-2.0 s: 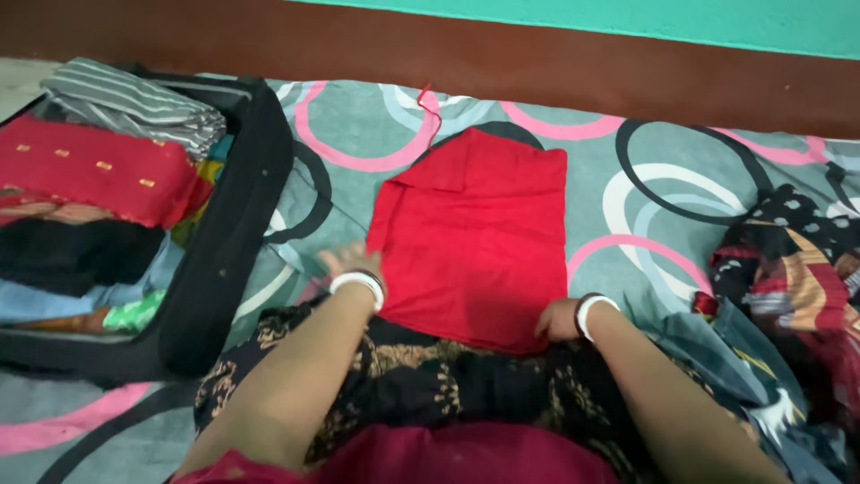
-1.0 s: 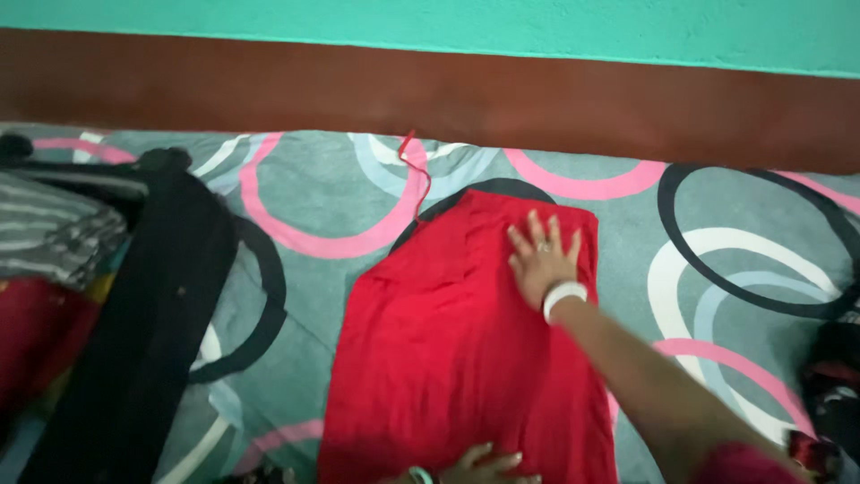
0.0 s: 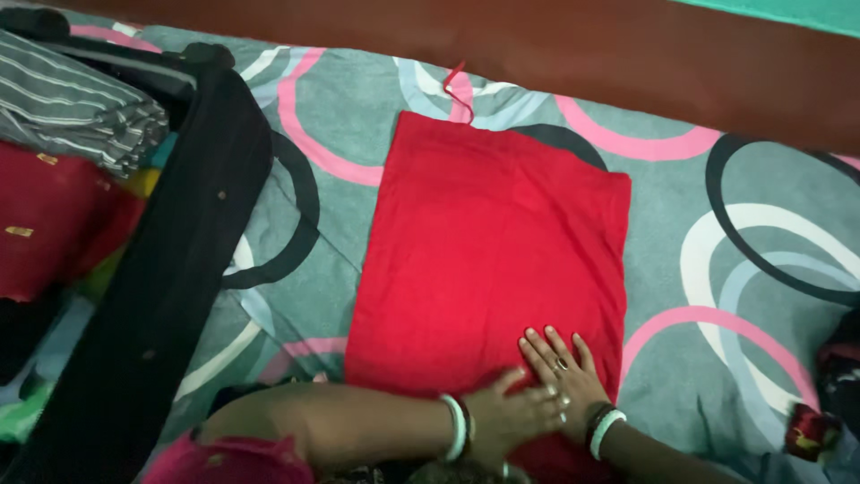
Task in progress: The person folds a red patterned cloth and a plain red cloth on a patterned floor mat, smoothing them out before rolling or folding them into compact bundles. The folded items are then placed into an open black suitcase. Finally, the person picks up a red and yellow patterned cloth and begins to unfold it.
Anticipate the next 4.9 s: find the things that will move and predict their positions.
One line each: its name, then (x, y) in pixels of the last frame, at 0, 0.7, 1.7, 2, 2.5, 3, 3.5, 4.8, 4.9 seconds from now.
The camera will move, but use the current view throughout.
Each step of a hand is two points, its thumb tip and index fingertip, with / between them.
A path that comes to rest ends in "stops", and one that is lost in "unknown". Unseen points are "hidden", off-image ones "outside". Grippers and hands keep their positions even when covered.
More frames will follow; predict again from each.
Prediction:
left hand: (524, 437)/(550, 381) (378, 210)/(360, 185) (527, 312)/(530, 279) (451, 264)/(437, 223) (476, 288)/(473, 246) (359, 248)/(336, 217) (506, 337)/(508, 288) (386, 250)/(357, 219) (440, 269)/(416, 234)
right hand: (531, 395)/(523, 344) (513, 394)/(513, 339) (522, 330)/(529, 290) (524, 309)/(545, 272) (513, 303)/(530, 265) (616, 294)/(650, 273) (487, 346)/(502, 292) (583, 281)/(620, 254) (534, 293)/(559, 260)

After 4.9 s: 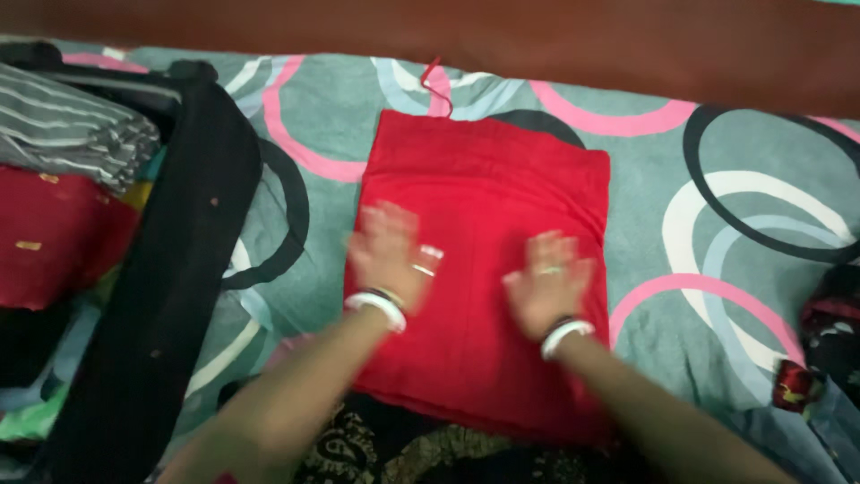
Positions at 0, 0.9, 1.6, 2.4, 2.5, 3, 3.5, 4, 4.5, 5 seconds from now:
plain red cloth with drawstring: (478, 269) (478, 269) (478, 269) (478, 269) (478, 269) (478, 269) (478, 269) (476, 292) (516, 238) (473, 340)
left hand: (425, 261)/(399, 228) (391, 276)/(357, 242) (414, 272)/(389, 236) (443, 284)/(419, 241) (395, 265)/(363, 231) (480, 318)/(482, 269) (365, 259)/(339, 230) (395, 270)/(389, 262) (361, 218)/(362, 192) (346, 262)/(328, 262)
right hand: (519, 279)/(542, 245) (565, 295)/(604, 269) (540, 288)/(570, 255) (529, 284)/(551, 250) (563, 278)/(586, 248) (484, 299)/(492, 260) (586, 273)/(612, 251) (573, 288)/(568, 285) (690, 231)/(677, 216) (628, 288)/(630, 299)

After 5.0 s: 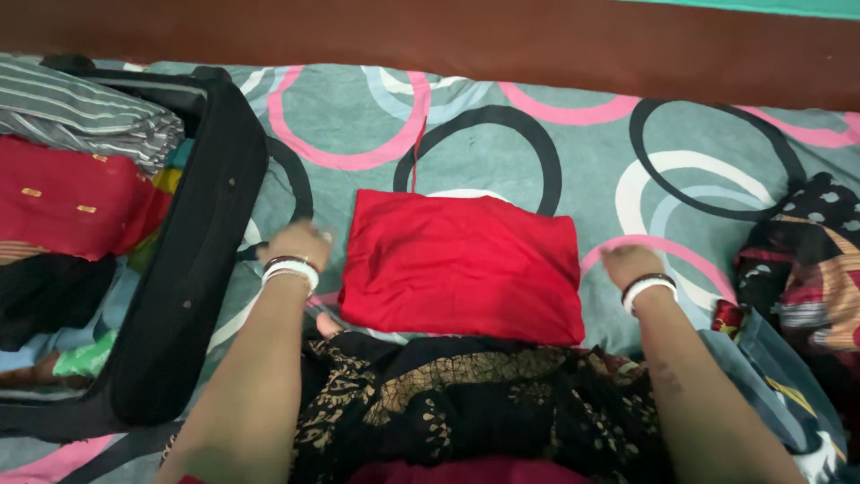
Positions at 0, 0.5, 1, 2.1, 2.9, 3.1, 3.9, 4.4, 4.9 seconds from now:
plain red cloth with drawstring: (462, 268) (462, 268) (462, 268) (458, 249) (468, 279) stops
left hand: (348, 237)/(332, 240) (441, 296)/(430, 248) (420, 248)/(406, 213) (374, 279)/(376, 264) (421, 213)/(419, 184) (470, 279)/(467, 239) (468, 286)/(462, 244) (386, 244)/(365, 215) (487, 276)/(471, 235)
right hand: (596, 252)/(599, 264) (473, 296)/(482, 256) (555, 252)/(576, 233) (562, 273)/(560, 254) (570, 212)/(583, 190) (481, 268)/(488, 233) (476, 275)/(482, 241) (573, 242)/(605, 219) (489, 262)/(504, 228)

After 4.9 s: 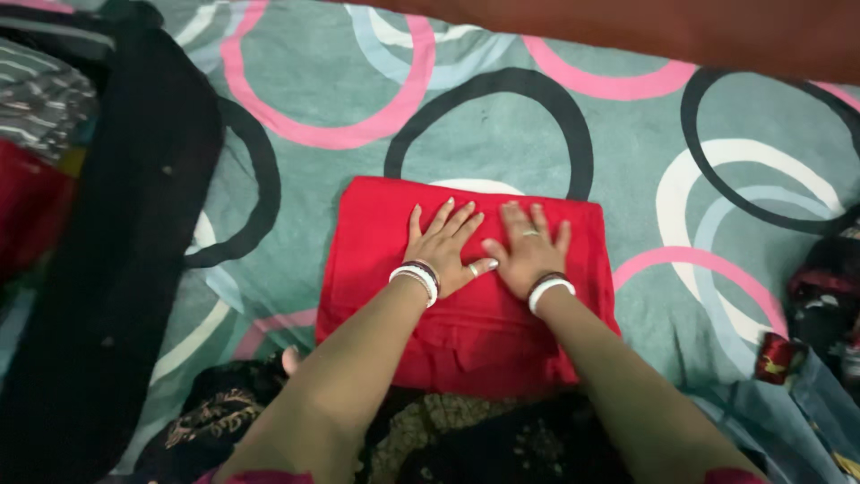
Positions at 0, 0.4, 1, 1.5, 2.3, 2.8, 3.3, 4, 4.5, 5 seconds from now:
plain red cloth with drawstring: (468, 285) (468, 285) (468, 285) (468, 285) (468, 285) (468, 285) (468, 285) (468, 285) (470, 260) (476, 246)
left hand: (488, 258)/(473, 209) (426, 230)/(402, 189) (377, 217)/(352, 179) (462, 254)/(462, 209) (472, 260)/(465, 216) (367, 210)/(334, 173) (442, 229)/(429, 186) (460, 240)/(462, 196) (385, 181)/(382, 160) (369, 174)/(366, 160)
right hand: (491, 240)/(510, 202) (534, 227)/(562, 197) (545, 228)/(570, 197) (468, 253)/(475, 212) (470, 253)/(475, 213) (574, 225)/(604, 201) (495, 229)/(512, 194) (473, 242)/(479, 201) (557, 206)/(561, 176) (601, 197)/(605, 185)

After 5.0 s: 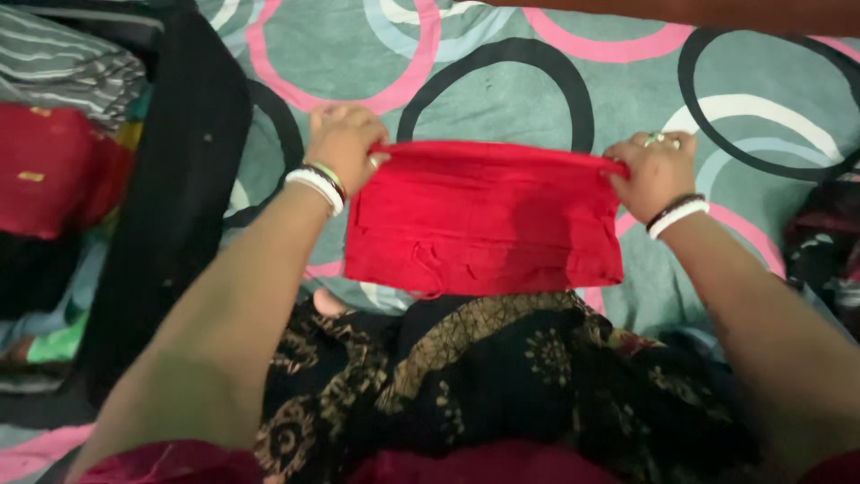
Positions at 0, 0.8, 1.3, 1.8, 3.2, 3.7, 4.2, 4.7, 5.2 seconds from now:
plain red cloth with drawstring: (486, 219) (493, 251) (490, 261) stops
left hand: (385, 162)/(382, 148) (384, 275)/(392, 272) (442, 365)/(405, 316) (342, 373)/(321, 350) (514, 281)/(505, 280) (485, 284)/(490, 238) (387, 227)/(355, 198) (476, 268)/(477, 228) (399, 229)/(400, 204)
right hand: (605, 175)/(608, 163) (597, 288)/(583, 269) (579, 299)/(590, 285) (633, 380)/(636, 371) (553, 282)/(560, 280) (486, 274)/(493, 231) (601, 231)/(634, 214) (500, 259)/(511, 221) (595, 244)/(597, 210)

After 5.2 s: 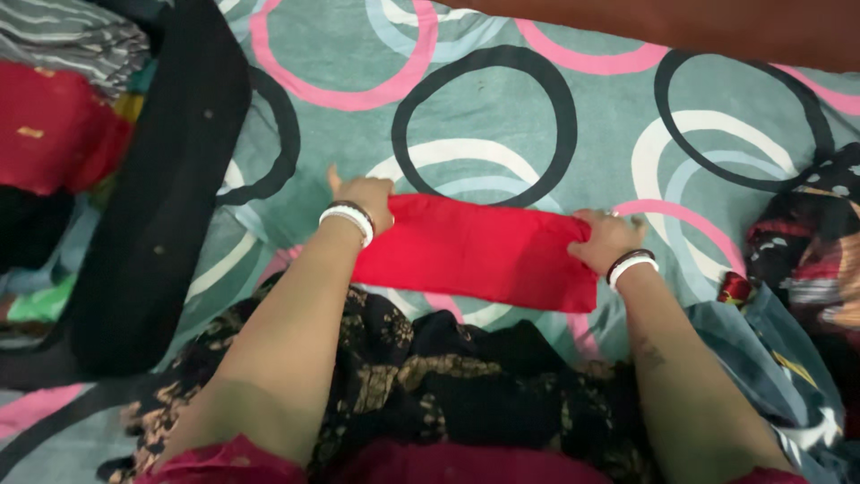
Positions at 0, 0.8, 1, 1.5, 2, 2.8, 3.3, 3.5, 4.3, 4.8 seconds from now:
left hand: (388, 219)/(390, 196) (423, 222)/(425, 205) (473, 271)/(476, 236) (420, 236)/(393, 198) (491, 269)/(478, 230) (488, 251)/(461, 209) (490, 276)/(462, 232) (397, 233)/(360, 204) (468, 260)/(452, 220) (482, 255)/(477, 214)
right hand: (572, 247)/(575, 215) (558, 239)/(564, 213) (475, 276)/(483, 236) (526, 253)/(537, 222) (482, 279)/(485, 239) (497, 277)/(505, 235) (480, 302)/(486, 254) (550, 263)/(570, 237) (502, 264)/(515, 230) (514, 246)/(526, 229)

